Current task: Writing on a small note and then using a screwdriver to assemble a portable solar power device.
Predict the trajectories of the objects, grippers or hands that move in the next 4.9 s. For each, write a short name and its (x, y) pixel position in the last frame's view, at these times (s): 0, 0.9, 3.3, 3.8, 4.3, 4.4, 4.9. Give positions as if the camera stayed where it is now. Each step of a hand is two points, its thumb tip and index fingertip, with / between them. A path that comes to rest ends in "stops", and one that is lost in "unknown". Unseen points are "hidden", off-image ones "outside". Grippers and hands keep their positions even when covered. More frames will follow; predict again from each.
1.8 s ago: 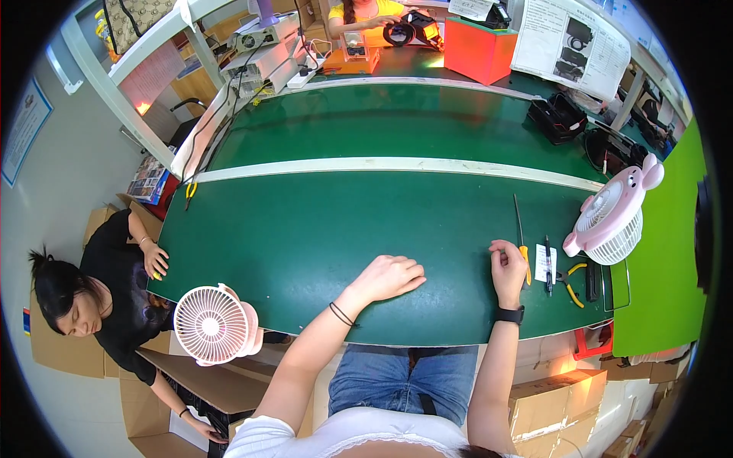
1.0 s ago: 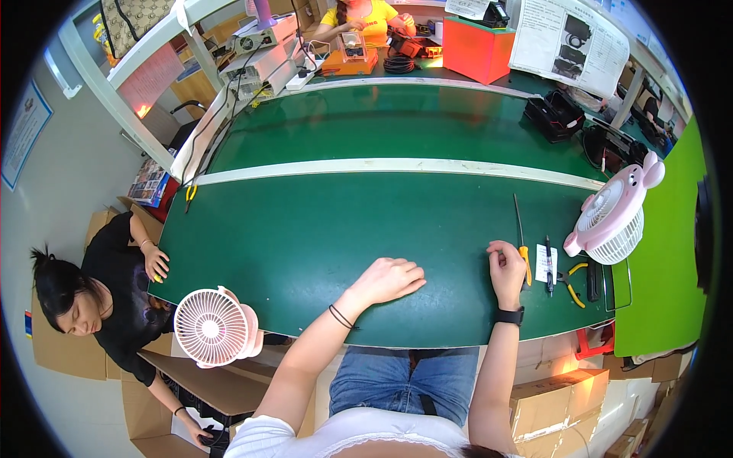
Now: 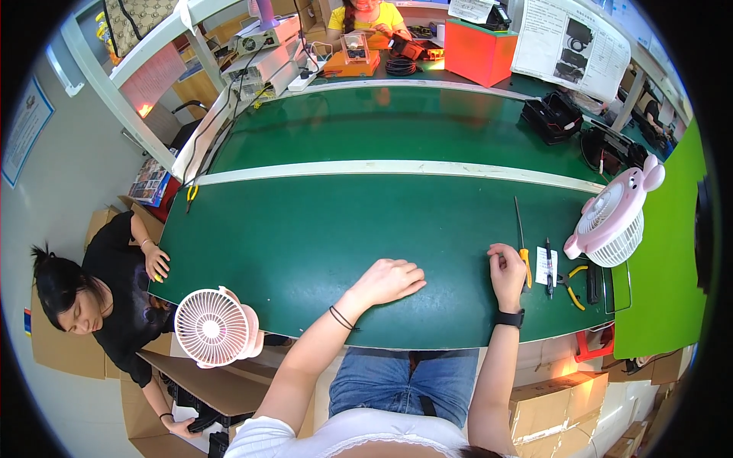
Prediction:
left hand: (423, 282)/(413, 280) (423, 282)/(415, 279) (423, 282)/(415, 280) (423, 282)/(414, 280) (423, 282)/(414, 280) (423, 282)/(415, 279) (446, 333)/(436, 327)

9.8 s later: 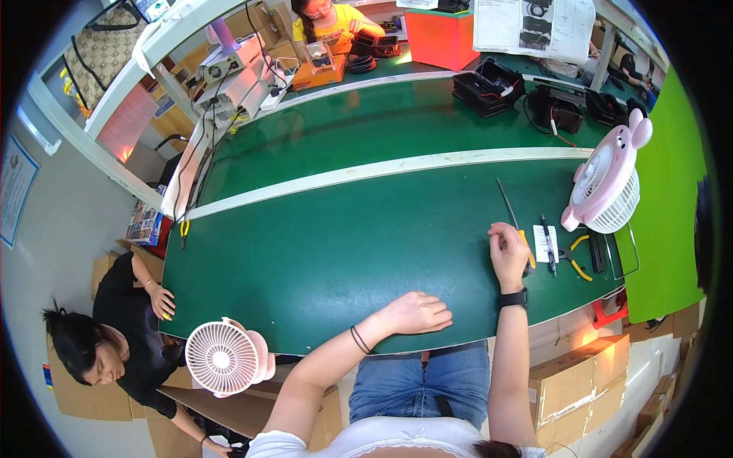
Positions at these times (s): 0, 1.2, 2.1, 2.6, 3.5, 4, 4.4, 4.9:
black solar power case with hinged lid: (555, 109) (555, 109) (555, 109) (555, 109) (555, 109) (555, 109) (540, 113) (487, 118)
left hand: (448, 321)/(435, 318) (449, 320)/(436, 317) (447, 307)/(432, 307) (448, 311)/(434, 310) (440, 317)/(434, 315) (441, 322)/(437, 319) (441, 318)/(437, 314) (442, 302)/(438, 299)
right hand: (497, 232)/(495, 231) (498, 236)/(496, 234) (505, 236)/(502, 235) (508, 237)/(504, 235) (526, 166)/(529, 156) (515, 148)/(532, 124) (506, 136)/(513, 148) (453, 161)/(463, 170)

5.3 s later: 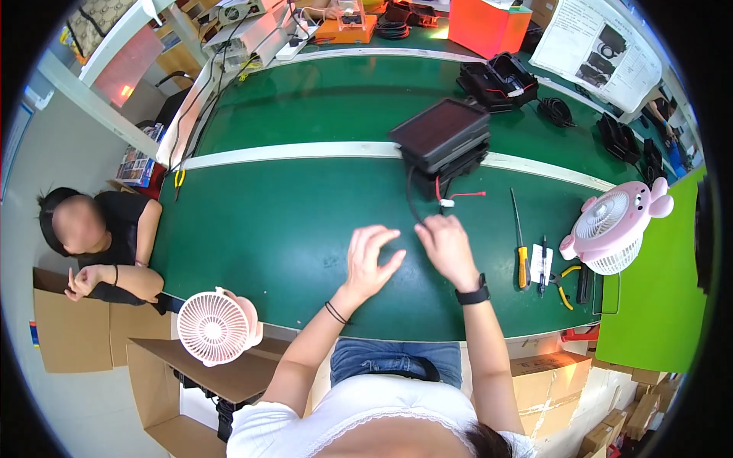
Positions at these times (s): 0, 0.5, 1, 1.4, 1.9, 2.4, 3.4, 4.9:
black solar power case with hinged lid: (444, 141) (383, 238) (404, 260) (405, 259) (403, 260) (402, 256) (406, 254) (408, 238)
coiled black cable: hidden hidden (405, 277) (415, 280) (276, 230) (247, 241) stops
left hand: (402, 250)/(394, 232) (378, 287)/(364, 259) (372, 233)/(346, 188) (419, 286)/(419, 254) (291, 247)/(270, 222) (372, 326)/(386, 322) (406, 302)/(410, 272) (425, 301)/(411, 274)
right hand: (416, 229)/(425, 231) (368, 344)/(365, 329) (440, 286)/(460, 254) (439, 292)/(450, 268) (443, 292)/(451, 272) (445, 286)/(455, 261) (471, 222)/(483, 203) (446, 232)/(440, 211)

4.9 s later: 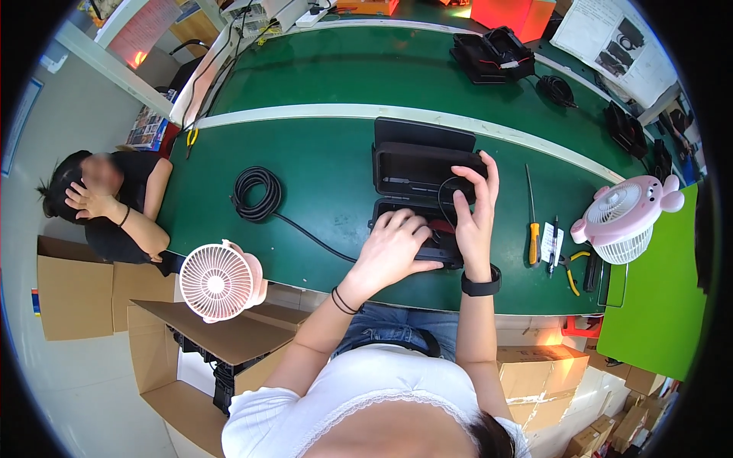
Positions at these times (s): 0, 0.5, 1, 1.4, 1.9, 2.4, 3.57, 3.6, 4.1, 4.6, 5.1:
left hand: (434, 265)/(421, 236) (399, 267)/(405, 263) (399, 261)/(400, 238) (400, 260)/(395, 246) (405, 260)/(400, 242) (406, 233)/(392, 214) (394, 223)/(375, 192) (395, 222)/(375, 191) (399, 216)/(379, 201) (401, 206)/(382, 184) (393, 199)/(380, 189)
right hand: (460, 194)/(455, 172) (458, 189)/(453, 170) (459, 188)/(456, 173) (461, 186)/(458, 173) (503, 192)/(500, 177) (497, 205)/(491, 199) (436, 246)/(465, 235) (436, 245)/(465, 234) (446, 228)/(469, 212) (451, 215)/(470, 183) (454, 204)/(465, 196)

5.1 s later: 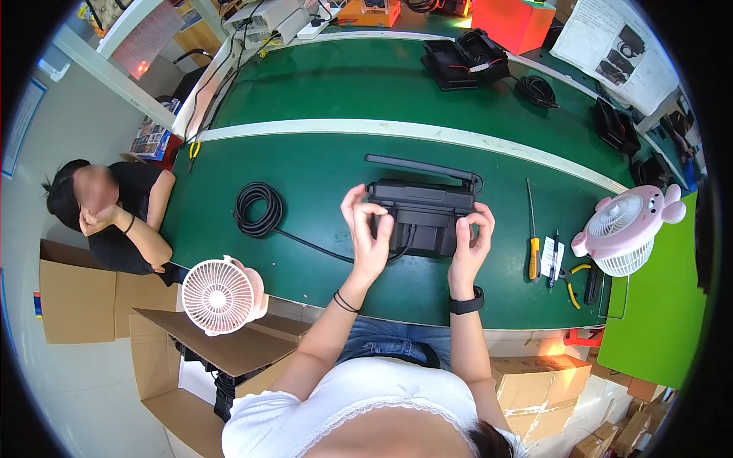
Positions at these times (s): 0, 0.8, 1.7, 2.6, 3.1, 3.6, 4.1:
left hand: (393, 216)/(380, 206) (389, 211)/(357, 166) (389, 207)/(369, 168) (388, 194)/(375, 173) (389, 202)/(371, 172) (389, 217)/(372, 177) (390, 214)/(370, 176)
right hand: (454, 221)/(465, 213) (456, 216)/(484, 189) (457, 212)/(480, 187) (456, 209)/(482, 186) (456, 210)/(486, 186) (452, 217)/(476, 192) (454, 215)/(475, 190)

